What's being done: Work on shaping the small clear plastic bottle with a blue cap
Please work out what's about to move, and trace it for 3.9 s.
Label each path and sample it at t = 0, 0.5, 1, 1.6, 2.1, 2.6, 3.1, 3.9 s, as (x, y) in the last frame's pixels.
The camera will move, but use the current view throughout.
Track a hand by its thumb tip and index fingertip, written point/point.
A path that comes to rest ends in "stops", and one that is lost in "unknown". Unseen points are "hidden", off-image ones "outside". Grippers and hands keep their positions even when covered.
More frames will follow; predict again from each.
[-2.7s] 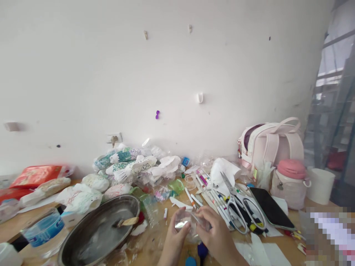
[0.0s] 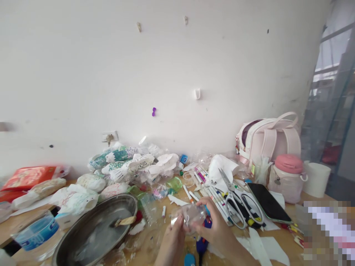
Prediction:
small clear plastic bottle with blue cap: (191, 217) (192, 219) (190, 218) (192, 218) (193, 219) (192, 218) (201, 232) (200, 227)
left hand: (183, 213)/(192, 215) (184, 216)/(190, 215) (183, 215)/(192, 212) (184, 216)/(191, 210) (184, 212)/(193, 210) (182, 211)/(194, 209) (193, 222)/(202, 226) (198, 228)/(203, 231)
right hand: (196, 221)/(196, 208) (197, 216)/(198, 211) (198, 216)/(197, 212) (198, 215)/(200, 214) (198, 214)/(197, 215) (198, 214)/(199, 208) (207, 216)/(207, 223) (208, 211)/(204, 217)

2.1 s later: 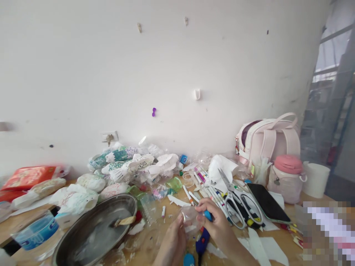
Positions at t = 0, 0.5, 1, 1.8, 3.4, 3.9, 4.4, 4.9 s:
small clear plastic bottle with blue cap: (192, 219) (192, 218) (201, 232) (200, 228) (197, 218) (195, 218) stops
left hand: (184, 212)/(193, 211) (181, 211)/(193, 209) (193, 222)/(201, 226) (197, 228)/(202, 231) (190, 218)/(191, 230) (189, 218)/(195, 215) (187, 220)/(193, 219) (187, 218)/(194, 216)
right hand: (198, 214)/(197, 215) (198, 214)/(199, 208) (207, 216)/(206, 223) (208, 211)/(204, 217) (196, 218)/(206, 201) (194, 221)/(206, 203) (195, 221)/(204, 204) (196, 222)/(201, 205)

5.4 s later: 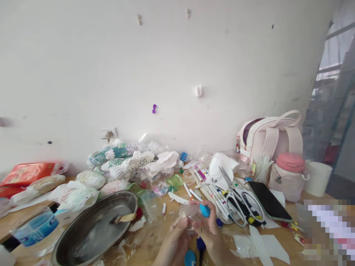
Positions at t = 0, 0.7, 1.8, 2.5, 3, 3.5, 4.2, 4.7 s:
small clear plastic bottle with blue cap: (192, 217) (192, 218) (196, 214) (191, 216) (199, 215) stops
left hand: (189, 217)/(195, 212) (188, 216)/(190, 225) (190, 215)/(196, 212) (193, 222)/(197, 214) (198, 231)/(198, 219) (195, 226)/(195, 234) (195, 225)/(194, 233) (197, 227)/(192, 236)

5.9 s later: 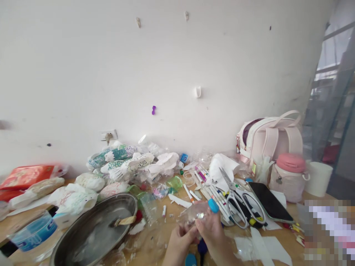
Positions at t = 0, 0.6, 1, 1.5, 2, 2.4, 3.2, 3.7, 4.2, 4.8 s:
left hand: (196, 226)/(194, 235) (186, 216)/(192, 229) (187, 218)/(186, 238) (195, 229)/(194, 237) (196, 229)/(193, 238) (200, 233)/(192, 246) (197, 229)/(196, 246) (186, 219)/(191, 245) (189, 219)/(197, 225) (188, 219)/(199, 218)
right hand: (197, 218)/(204, 198) (196, 220)/(200, 200) (191, 224)/(198, 205) (196, 218)/(202, 201) (196, 215)/(199, 202) (197, 215)/(204, 199) (198, 215)/(204, 200) (195, 221)/(200, 208) (197, 218)/(201, 206) (197, 219)/(197, 204)

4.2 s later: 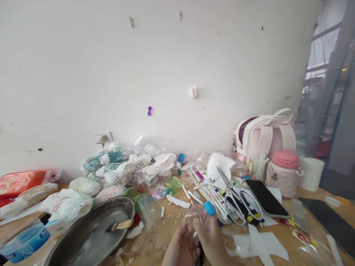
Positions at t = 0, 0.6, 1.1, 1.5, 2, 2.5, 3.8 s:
left hand: (188, 219)/(196, 225) (186, 219)/(198, 217) (186, 219)/(196, 222) (191, 227)/(194, 230) (190, 225)/(193, 232) (187, 223)/(190, 222) (196, 228)/(190, 215)

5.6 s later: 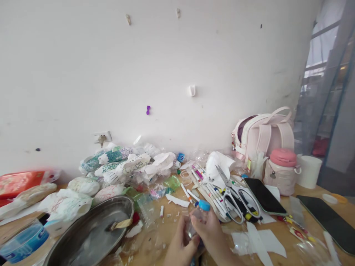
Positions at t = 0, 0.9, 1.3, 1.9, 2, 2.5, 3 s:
small clear plastic bottle with blue cap: (197, 222) (189, 217) (177, 213) (178, 213) (177, 211) (177, 215) (178, 221)
left hand: (201, 232)/(198, 219) (185, 220)/(189, 209) (168, 207)/(180, 207) (169, 209)/(180, 208) (168, 210)/(177, 205) (174, 222)/(171, 204) (177, 225)/(175, 206)
right hand: (191, 215)/(194, 210) (192, 218)/(185, 203) (213, 251)/(209, 231) (208, 186)/(199, 177) (196, 196)/(194, 188) (189, 233)/(190, 205) (192, 235)/(190, 207)

